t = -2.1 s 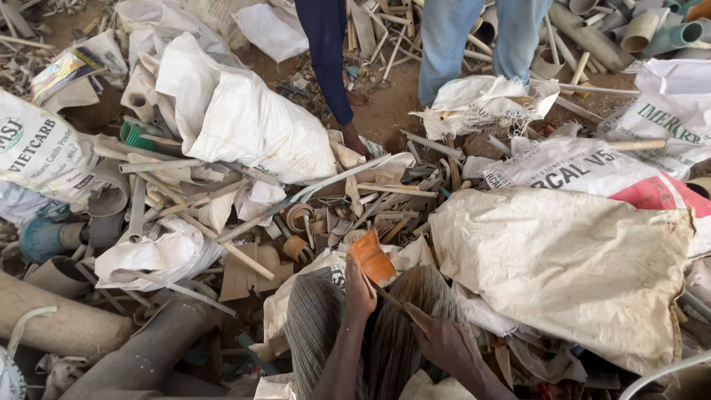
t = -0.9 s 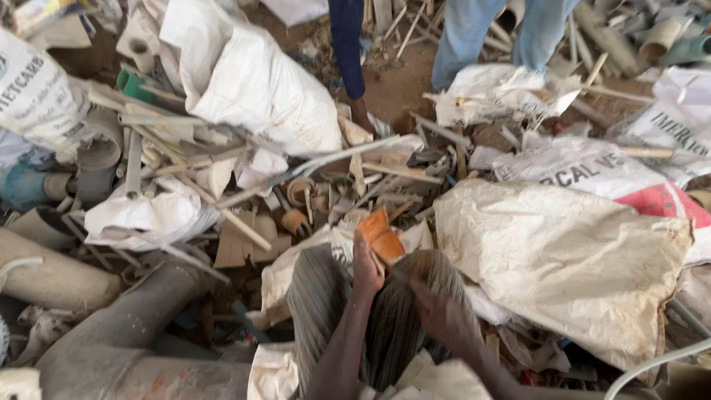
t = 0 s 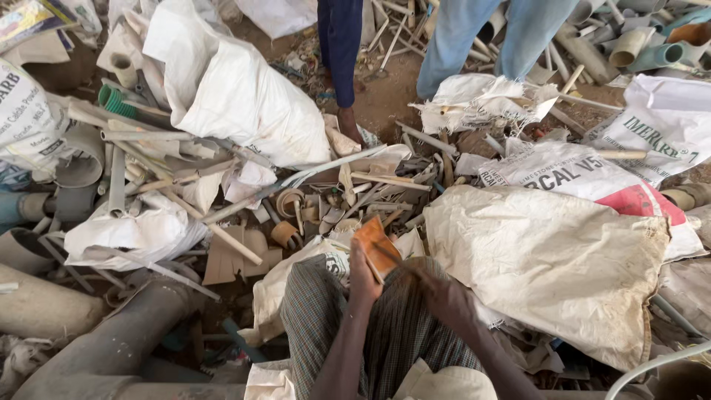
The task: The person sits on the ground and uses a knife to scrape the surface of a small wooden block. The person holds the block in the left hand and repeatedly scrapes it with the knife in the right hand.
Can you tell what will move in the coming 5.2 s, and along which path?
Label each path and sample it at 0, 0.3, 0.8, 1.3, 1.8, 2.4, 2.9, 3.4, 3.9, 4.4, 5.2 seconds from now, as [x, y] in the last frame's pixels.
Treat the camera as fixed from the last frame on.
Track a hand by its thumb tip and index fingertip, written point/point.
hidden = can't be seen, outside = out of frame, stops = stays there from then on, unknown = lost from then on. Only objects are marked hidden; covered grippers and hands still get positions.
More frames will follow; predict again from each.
orange curved block piece: [378, 248] [371, 234] [381, 246] [381, 223] [373, 229] [376, 231] [383, 234] [378, 234] [369, 231] [364, 233] [362, 236]
knife with green handle: [420, 276] [409, 273] [421, 273] [416, 262] [405, 282] [423, 269] [419, 290] [422, 263] [402, 285] [402, 262] [391, 279]
left hand: [354, 239]/[369, 230] [347, 235]/[363, 223] [366, 240]/[369, 234] [383, 237]/[365, 215] [349, 234]/[373, 211] [355, 236]/[372, 214] [360, 237]/[373, 218] [356, 236]/[367, 218] [345, 236]/[352, 220] [343, 238]/[350, 218] [342, 236]/[345, 221]
right hand: [423, 282]/[411, 268] [427, 281]/[417, 261] [424, 285]/[420, 268] [428, 269]/[424, 250] [421, 294]/[412, 278] [433, 280]/[425, 262] [435, 301]/[432, 288] [431, 285]/[425, 265] [426, 303]/[413, 278] [426, 291]/[406, 270] [430, 293]/[408, 267]

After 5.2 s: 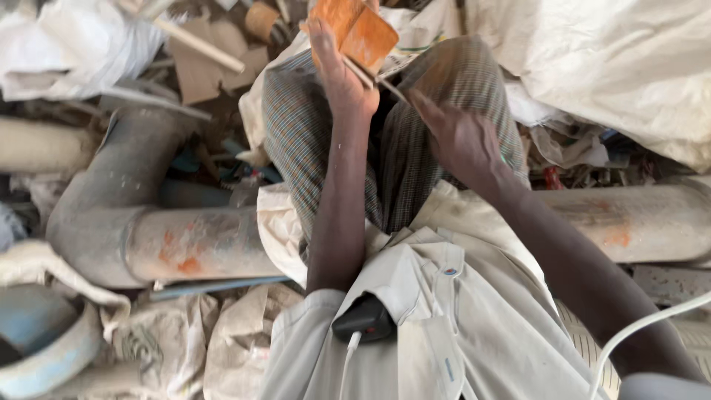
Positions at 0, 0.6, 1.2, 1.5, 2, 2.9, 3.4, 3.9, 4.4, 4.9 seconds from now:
orange curved block piece: [355, 33] [329, 32] [348, 39] [353, 35] [354, 34] [362, 38] [348, 36] [349, 38] [340, 39] [346, 36]
knife with green handle: [402, 97] [405, 100] [403, 83] [415, 73] [406, 76] [415, 62] [406, 92] [412, 75] [406, 88] [407, 70]
left hand: [323, 40]/[327, 11] [303, 43]/[298, 15] [323, 42]/[318, 14] [315, 43]/[322, 9] [319, 43]/[330, 6] [323, 45]/[321, 15] [309, 57]/[313, 15] [314, 55]/[314, 14] [311, 54]/[312, 12] [304, 50]/[305, 20]
right hand: [457, 109]/[425, 76] [455, 105]/[426, 84] [452, 101]/[425, 71] [449, 100]/[430, 72] [450, 93]/[423, 70] [450, 97]/[428, 70] [442, 106]/[419, 79] [450, 104]/[426, 73] [447, 109]/[423, 75] [440, 103]/[416, 75]

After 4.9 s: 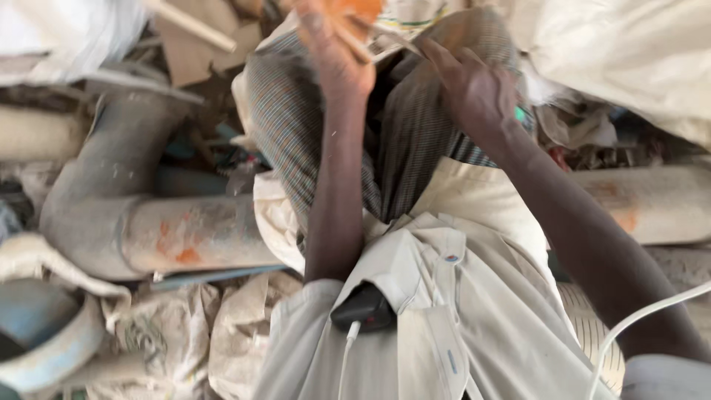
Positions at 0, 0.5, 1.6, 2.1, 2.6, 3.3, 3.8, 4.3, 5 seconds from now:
orange curved block piece: [349, 11] [352, 20] [357, 14] [343, 18] [348, 14] [344, 22] [341, 24] [350, 31] [366, 22]
knife with green handle: [413, 49] [410, 63] [422, 77] [409, 66] [421, 56] [418, 57] [408, 80] [405, 65] [418, 76]
left hand: [304, 27]/outside [315, 28]/outside [303, 25]/outside [294, 35]/outside [308, 33]/outside [300, 38]/outside [299, 41]/outside [300, 38]/[313, 1] [307, 39]/[317, 6]
right hand: [448, 85]/[423, 54] [454, 86]/[427, 51] [447, 89]/[429, 61] [440, 86]/[424, 68] [434, 64]/[431, 54] [445, 78]/[432, 63] [428, 83]/[423, 59] [424, 85]/[419, 59] [441, 86]/[416, 61]

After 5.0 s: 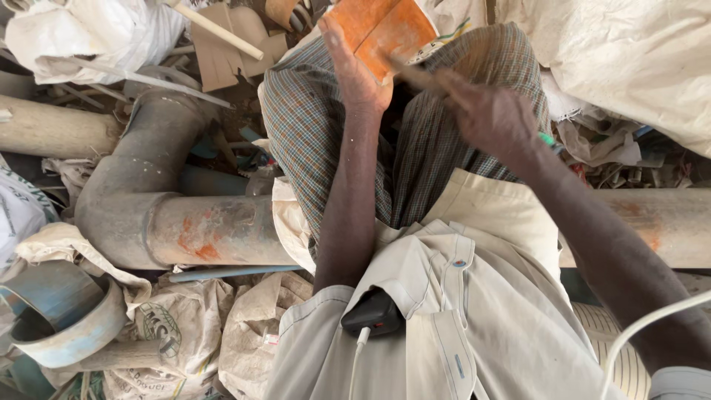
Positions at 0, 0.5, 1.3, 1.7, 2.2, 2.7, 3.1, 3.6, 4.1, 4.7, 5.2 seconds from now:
orange curved block piece: [381, 31] [392, 30] [406, 19] [414, 15] [416, 16] [416, 17] [420, 17] [423, 17] [433, 17] [426, 22] [433, 14]
knife with green handle: [431, 84] [452, 59] [448, 54] [451, 57] [433, 79] [429, 83] [428, 85] [426, 89] [435, 84] [450, 60] [437, 98]
left hand: [324, 46]/[335, 14] [359, 26]/[366, 2] [370, 21]/outside [374, 18]/outside [363, 22]/outside [368, 23]/[369, 2] [380, 22]/[377, 5] [375, 21]/[380, 4] [387, 21]/[383, 10] stops
right hand: [454, 94]/[430, 70] [462, 81]/[452, 58] [456, 84]/[456, 49] [458, 85]/[458, 52] [445, 98]/[442, 68] [445, 102]/[438, 70] [448, 98]/[439, 65] [439, 102]/[432, 71] [440, 103]/[438, 68] [457, 83]/[455, 50] [440, 114]/[437, 80]

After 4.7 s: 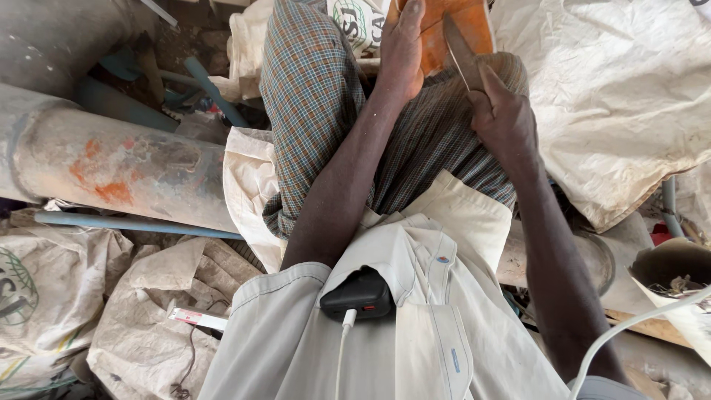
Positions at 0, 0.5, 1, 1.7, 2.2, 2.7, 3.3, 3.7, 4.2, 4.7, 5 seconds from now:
knife with green handle: [471, 73] [452, 102] [447, 91] [451, 96] [459, 90] [465, 89] [458, 92] [454, 106] [451, 101] [451, 98] [488, 90]
left hand: [420, 10]/outside [413, 8]/outside [422, 15]/[418, 2] [425, 7]/[434, 17] [422, 17]/outside [410, 11]/[436, 1] [407, 11]/outside [409, 13]/[423, 1] [411, 16]/[421, 4] [407, 15]/[424, 3] [417, 14]/[429, 1]
right hand: [471, 96]/[477, 66] [452, 118]/[455, 87] [452, 116]/[459, 84] [450, 115]/[459, 83] [460, 106]/[470, 73] [462, 109]/[473, 79] [458, 106]/[462, 85] [458, 120]/[463, 87] [456, 116]/[463, 89] [451, 121]/[461, 90] [483, 110]/[496, 82]

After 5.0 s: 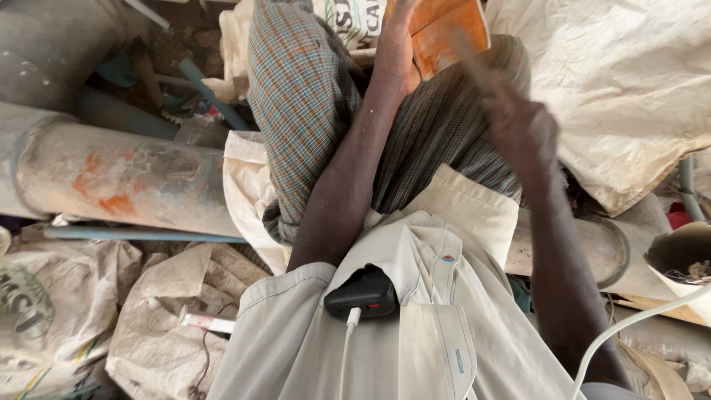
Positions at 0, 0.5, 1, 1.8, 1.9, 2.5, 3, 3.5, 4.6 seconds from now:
orange curved block piece: [444, 28] [460, 31] [449, 27] [446, 31] [435, 32] stops
knife with green handle: [483, 78] [483, 73] [453, 100] [463, 88] [483, 72] [453, 104] [460, 95] [467, 82] [484, 71]
left hand: [406, 3]/outside [421, 15]/outside [402, 6]/outside [395, 8]/outside [398, 9]/outside [390, 7]/outside [391, 12]/outside [394, 10]/outside [401, 10]/outside
right hand: [480, 100]/[491, 69] [478, 91]/[488, 61] [457, 110]/[467, 83] [468, 108]/[479, 81] [476, 103]/[487, 74] [457, 118]/[464, 96] [467, 113]/[474, 96] [469, 106]/[476, 82] [486, 98]/[486, 72]

